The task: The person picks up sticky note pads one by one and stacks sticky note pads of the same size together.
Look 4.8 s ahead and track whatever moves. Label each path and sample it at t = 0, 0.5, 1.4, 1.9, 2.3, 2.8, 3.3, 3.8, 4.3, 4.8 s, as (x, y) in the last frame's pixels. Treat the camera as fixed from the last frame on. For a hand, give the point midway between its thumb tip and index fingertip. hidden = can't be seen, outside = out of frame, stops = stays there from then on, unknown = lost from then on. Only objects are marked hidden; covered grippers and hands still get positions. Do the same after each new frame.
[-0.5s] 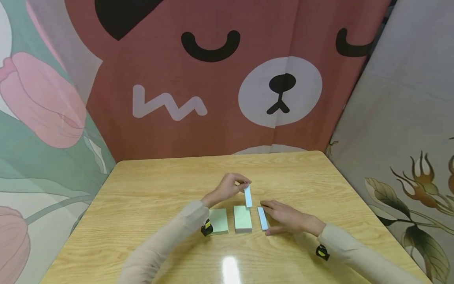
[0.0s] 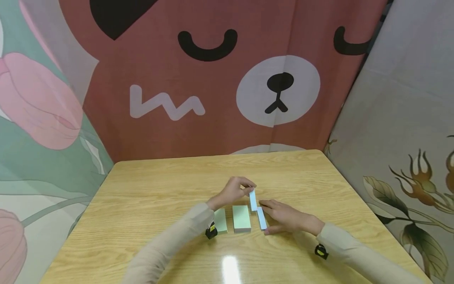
narrow light blue sticky note pad: (253, 200) (257, 203) (261, 209) (261, 213) stops
left hand: (257, 188) (261, 191) (264, 196) (266, 201) (266, 201) (267, 205) (267, 205) (267, 204) (264, 201) (254, 193)
right hand: (263, 219) (262, 218) (263, 218) (263, 218) (263, 219) (263, 219) (263, 219) (263, 218) (268, 218) (271, 208)

